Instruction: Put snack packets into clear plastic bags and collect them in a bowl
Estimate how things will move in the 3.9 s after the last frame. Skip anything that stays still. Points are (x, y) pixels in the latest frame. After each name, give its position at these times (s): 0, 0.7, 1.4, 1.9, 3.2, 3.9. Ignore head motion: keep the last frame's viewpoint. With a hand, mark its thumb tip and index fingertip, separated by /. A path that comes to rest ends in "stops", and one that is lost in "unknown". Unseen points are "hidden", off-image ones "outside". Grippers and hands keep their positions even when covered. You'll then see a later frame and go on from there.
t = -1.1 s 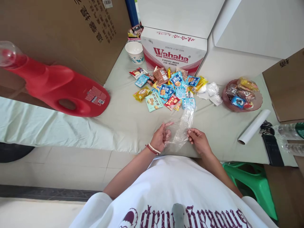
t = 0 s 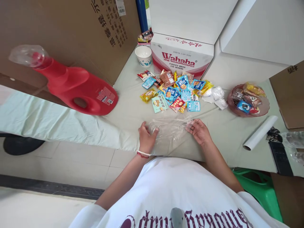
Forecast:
clear plastic bag: (171, 132) (179, 133) (176, 131) (176, 136) (178, 129) (173, 125)
brown snack packet: (167, 79) (167, 79) (164, 77) (170, 126) (175, 128) (168, 127)
left hand: (155, 127)/(147, 120) (168, 133)/(168, 121) (166, 133)/(165, 122) (166, 134)/(163, 123) (162, 136)/(170, 131) (165, 135)/(171, 132)
right hand: (192, 122)/(194, 123) (195, 127)/(195, 123) (165, 79)/(170, 75) (174, 128)/(170, 120) (180, 113)/(179, 112) (173, 132)/(171, 131)

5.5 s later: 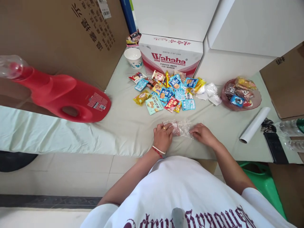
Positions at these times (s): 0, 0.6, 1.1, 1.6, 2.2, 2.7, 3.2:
clear plastic bag: (180, 129) (178, 130) (168, 126) (243, 106) (231, 91) (233, 89) (233, 89)
brown snack packet: (175, 130) (176, 130) (168, 127) (242, 106) (231, 91) stops
small white patterned bowl: (133, 58) (133, 58) (133, 58) (133, 58) (133, 58) (133, 58) (127, 55)
left hand: (171, 132)/(174, 128) (173, 133)/(175, 130) (167, 131)/(162, 121) (162, 135)/(160, 128) (154, 141)/(156, 139) (129, 85)/(130, 85) (130, 67)/(132, 70)
right hand: (192, 130)/(189, 131) (187, 128)/(186, 129) (170, 129)/(168, 123) (241, 108)/(249, 101) (233, 86)/(232, 88) (211, 98)/(208, 94) (220, 116)/(218, 109)

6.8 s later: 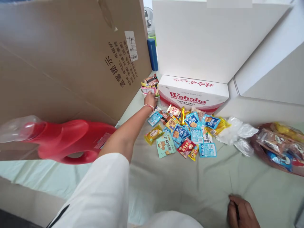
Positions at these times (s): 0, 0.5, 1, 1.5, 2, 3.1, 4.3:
white square dish: (150, 92) (156, 130) (199, 133) (264, 222) outside outside outside
bunch of assorted snack packets: (150, 85) (158, 115) (167, 117) (184, 134) stops
clear plastic bag: hidden hidden hidden hidden hidden (210, 212) (190, 214)
left hand: (158, 98)/(158, 98) (154, 144)/(153, 144) (186, 140)/(190, 135) (218, 205)/(222, 203) (175, 193)/(181, 191) (210, 203)/(202, 201) (173, 206)/(170, 199)

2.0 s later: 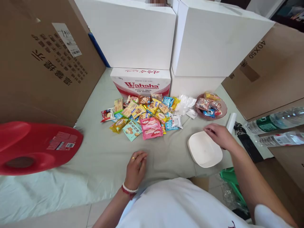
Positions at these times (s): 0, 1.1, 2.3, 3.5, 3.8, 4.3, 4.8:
clear plastic bag: hidden (167, 156) (150, 160) (153, 151) (150, 165) (145, 161) (156, 156)
left hand: (144, 158)/(148, 156) (164, 149)/(163, 153) (135, 157)/(136, 159) (137, 158)/(139, 159) (124, 154)/(125, 160) (119, 159)/(118, 163) (133, 153)/(133, 156)
right hand: (204, 131)/(202, 133) (173, 167)/(170, 169) (162, 153)/(163, 151) (161, 150)/(165, 144) (166, 154)/(168, 151) (166, 140)/(170, 140) (170, 143)/(173, 140)

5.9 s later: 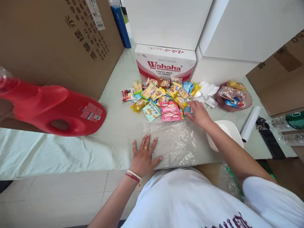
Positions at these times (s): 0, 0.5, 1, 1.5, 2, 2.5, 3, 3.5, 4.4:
clear plastic bag: (173, 144) (173, 148) (169, 144) (169, 144) (169, 140) (173, 136) (175, 137) (169, 139) (174, 140)
yellow snack packet: (181, 102) (177, 133) (170, 143) (171, 142) (172, 142) (172, 142) (172, 141) (170, 140) (173, 139)
left hand: (160, 157)/(156, 139) (157, 150)/(156, 138) (156, 150)/(154, 136) (152, 155)/(154, 144) (148, 150)/(149, 152) (153, 160)/(155, 157) (163, 145)/(167, 140) (163, 144)/(165, 142) (172, 144)/(178, 140)
right hand: (186, 115)/(185, 109) (181, 126)/(177, 126) (169, 145)/(171, 139) (175, 150)/(174, 141) (188, 146)/(185, 147) (184, 134)/(181, 136) (175, 123)/(174, 119) (172, 135)/(171, 135) (184, 145)/(180, 139)

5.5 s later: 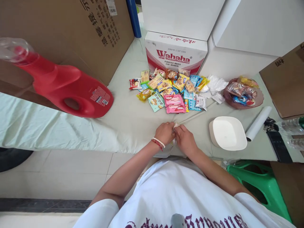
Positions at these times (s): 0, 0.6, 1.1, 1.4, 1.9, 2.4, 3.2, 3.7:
clear plastic bag: (175, 129) (190, 122) (249, 98) (247, 99) (255, 99) stops
yellow snack packet: (175, 129) (190, 123) (248, 99) (246, 100) (255, 99) stops
clear plastic bag: (218, 98) (218, 98) (218, 98) (218, 98) (218, 97) (199, 116) (180, 133) (175, 131)
left hand: (174, 131)/(173, 129) (175, 129)/(171, 127) (150, 140)/(149, 137) (150, 140)/(151, 138) (150, 142)/(150, 138) (173, 137)/(175, 139) (174, 135)/(168, 139) (176, 143)/(172, 145)
right hand: (178, 132)/(173, 131) (197, 129)/(194, 121) (256, 94)/(252, 95) (258, 91)/(258, 90) (225, 97)/(224, 95) (205, 113)/(206, 116) (190, 132)/(190, 133) (180, 138)/(180, 137)

